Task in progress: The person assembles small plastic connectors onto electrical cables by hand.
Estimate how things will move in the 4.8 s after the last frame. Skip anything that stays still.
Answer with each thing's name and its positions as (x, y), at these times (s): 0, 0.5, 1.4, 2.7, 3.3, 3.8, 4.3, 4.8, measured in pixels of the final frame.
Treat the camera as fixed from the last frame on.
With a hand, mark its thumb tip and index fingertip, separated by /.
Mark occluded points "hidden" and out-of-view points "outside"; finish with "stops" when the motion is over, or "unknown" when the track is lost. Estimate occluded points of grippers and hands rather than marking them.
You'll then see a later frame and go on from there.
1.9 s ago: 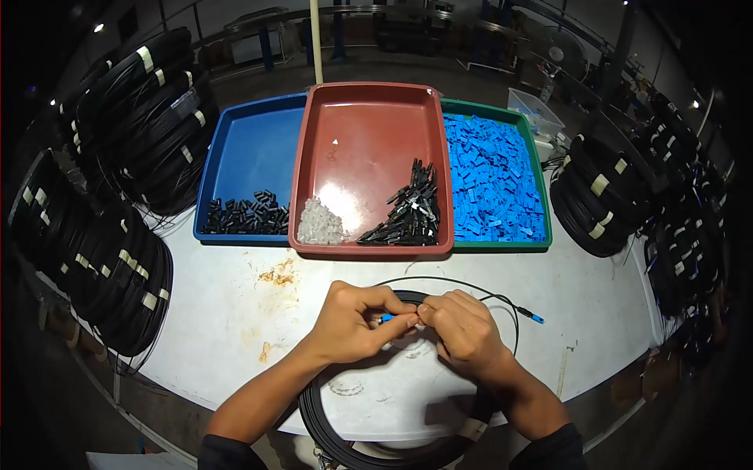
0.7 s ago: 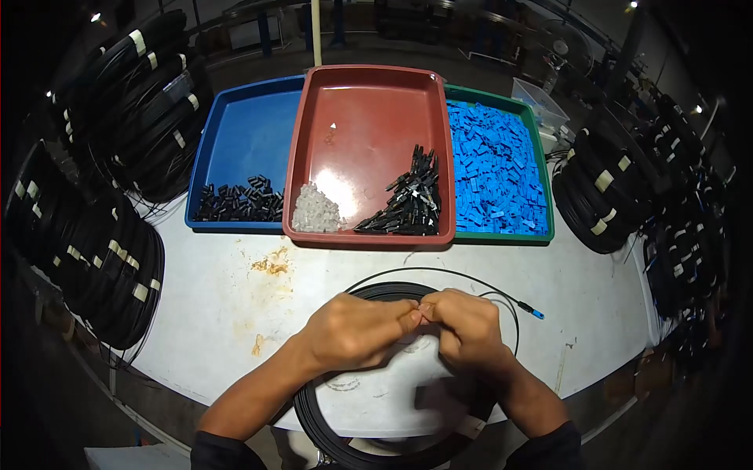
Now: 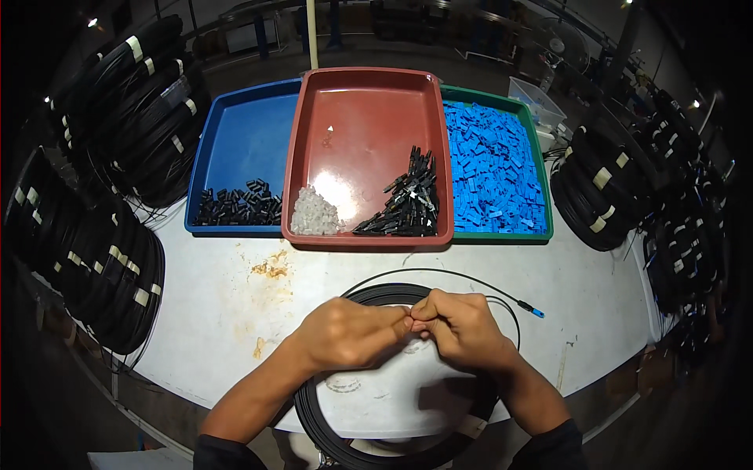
left hand: (394, 328)/(409, 320) (394, 329)/(411, 320) (409, 326)/(414, 321) (411, 321)/(416, 307) (412, 317)/(413, 311) (416, 318)/(420, 304) (407, 321)/(410, 311) (397, 324)/(408, 314)
right hand: (428, 317)/(424, 320) (433, 316)/(426, 316) (434, 318)/(434, 319) (438, 319)/(432, 304) (435, 317)/(430, 310) (437, 312)/(435, 315) (429, 314)/(430, 313) (425, 318)/(426, 315)

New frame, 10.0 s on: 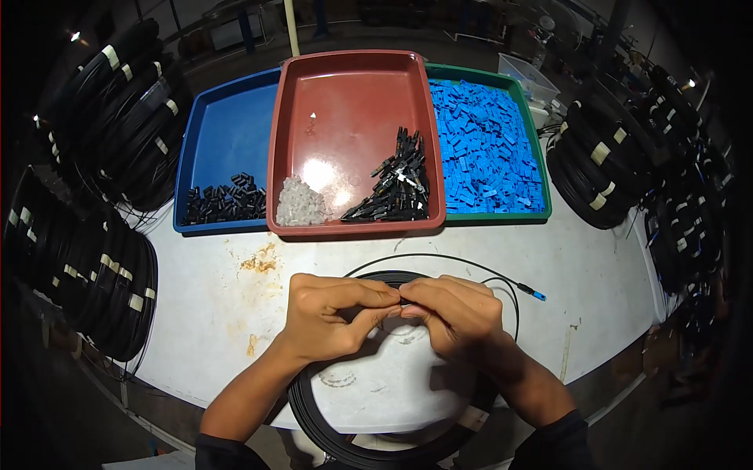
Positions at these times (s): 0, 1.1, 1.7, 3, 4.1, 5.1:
black cable coil with blue connectors: (392, 368) (392, 370) (393, 373) (390, 371) (444, 468) (336, 340)
blue and black plastic connector: hidden hidden (385, 277) (330, 248) hidden (404, 387)
left hand: (383, 304)/(393, 294) (393, 311)/(408, 293) (386, 287)/(380, 223) outside/(472, 426) outside/(467, 313) (243, 335)/(240, 274)
right hand: (423, 303)/(409, 294) (420, 302)/(417, 295) (433, 277)/(430, 265) (460, 239)/(452, 232) (588, 213)/(527, 173) (419, 247)/(409, 226)

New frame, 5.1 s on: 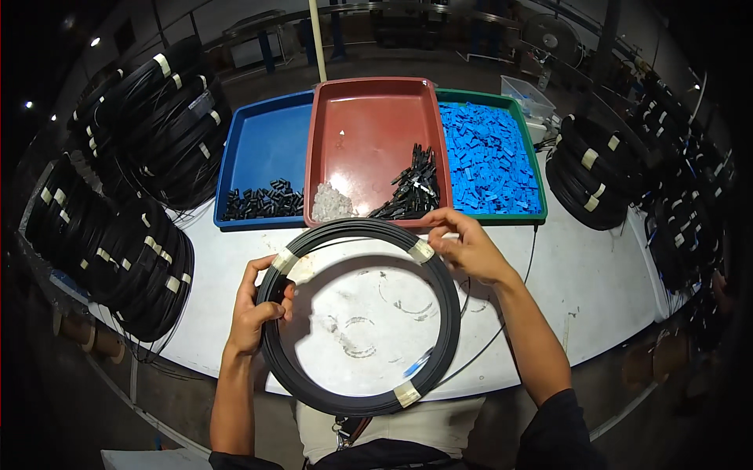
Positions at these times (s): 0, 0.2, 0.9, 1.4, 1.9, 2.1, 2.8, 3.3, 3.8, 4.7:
black cable coil with blue connectors: (359, 317) (358, 324) (364, 336) (365, 338) (366, 338) (361, 340) (371, 340) (385, 345) stops
blue and black plastic connector: (416, 365) (424, 363) hidden hidden (506, 322) (506, 322) (506, 322) hidden hidden hidden
left hand: (278, 310)/(278, 260) (274, 322)/(273, 272) (286, 338)/(283, 290) (285, 340)/(290, 308) (327, 284)/(321, 246) (345, 276)/(342, 243) (356, 274)/(352, 243) (367, 249)/(374, 219) (331, 257)/(334, 245) (314, 338)/(311, 286)
right hand: (429, 240)/(421, 224) (431, 253)/(428, 234) (427, 251)/(432, 241) (442, 247)/(441, 241) (527, 233)/(540, 234) (529, 242)/(542, 239) (579, 230)/(578, 236) (399, 235)/(403, 232) (462, 265)/(472, 259) (457, 369)/(476, 338)

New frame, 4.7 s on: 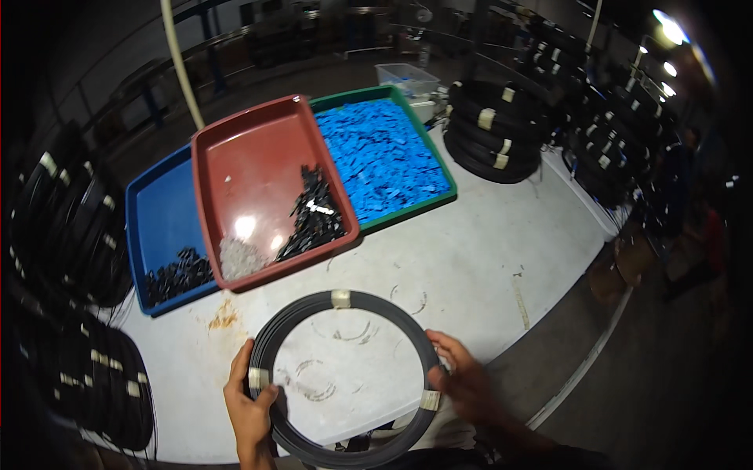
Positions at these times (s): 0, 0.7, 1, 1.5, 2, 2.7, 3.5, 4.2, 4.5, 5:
black cable coil with blue connectors: (344, 380) (501, 218) (527, 114) (497, 119) (494, 121) (498, 115) (494, 120) hidden hidden hidden
left hand: (276, 394)/(253, 344) (399, 258)/(374, 184) (453, 118)/(439, 80) (443, 118)/(435, 94) (445, 115)/(436, 91) (454, 98)/(438, 95) (445, 98)/(433, 104) (201, 441)/(204, 433) (148, 395)/(166, 438) (137, 399)/(135, 444)
right hand: (423, 374)/(429, 336) (584, 260)/(588, 203) (583, 143)/(583, 112) (538, 129)/(542, 109) (535, 136)/(537, 117) (538, 128)/(537, 112) (536, 129)/(535, 118) (337, 253)/(336, 254) (139, 333)/(142, 313) (118, 330)/(98, 312)

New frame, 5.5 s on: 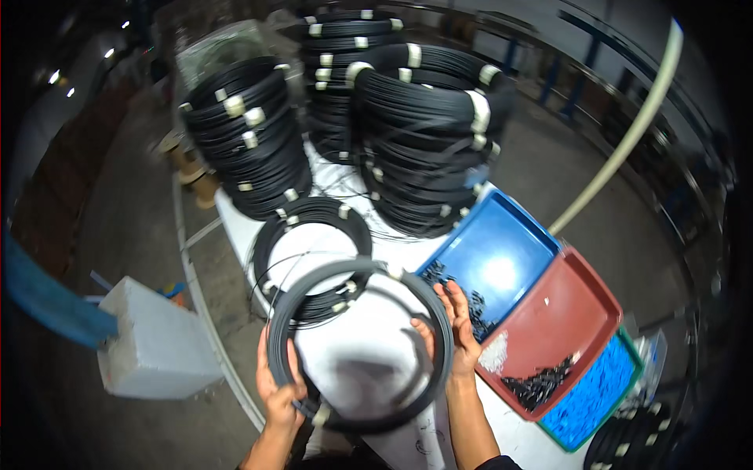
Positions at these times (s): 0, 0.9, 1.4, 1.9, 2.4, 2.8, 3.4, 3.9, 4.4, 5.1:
black cable coil with bare ends: (360, 345) (423, 454) (424, 446) (424, 441) (425, 442) (426, 446) (427, 445) (424, 447) (431, 445) (433, 436)
left hand: (300, 387)/(268, 329) (379, 418)/(411, 378) (388, 404)/(406, 369) (410, 365)/(413, 353) (384, 350)/(387, 342) (415, 376)/(424, 372) (411, 392)/(434, 381) (460, 402)/(481, 407) (474, 413)/(493, 418) (413, 293)/(422, 291)
right hand: (467, 323)/(452, 283) (467, 460)/(494, 440) (469, 449)/(486, 431) (472, 390)/(478, 386) (477, 389)/(482, 384) (476, 396)/(479, 397) (481, 390)/(482, 380) (491, 384)/(496, 374) (516, 381)/(520, 379) (479, 368)/(481, 365)

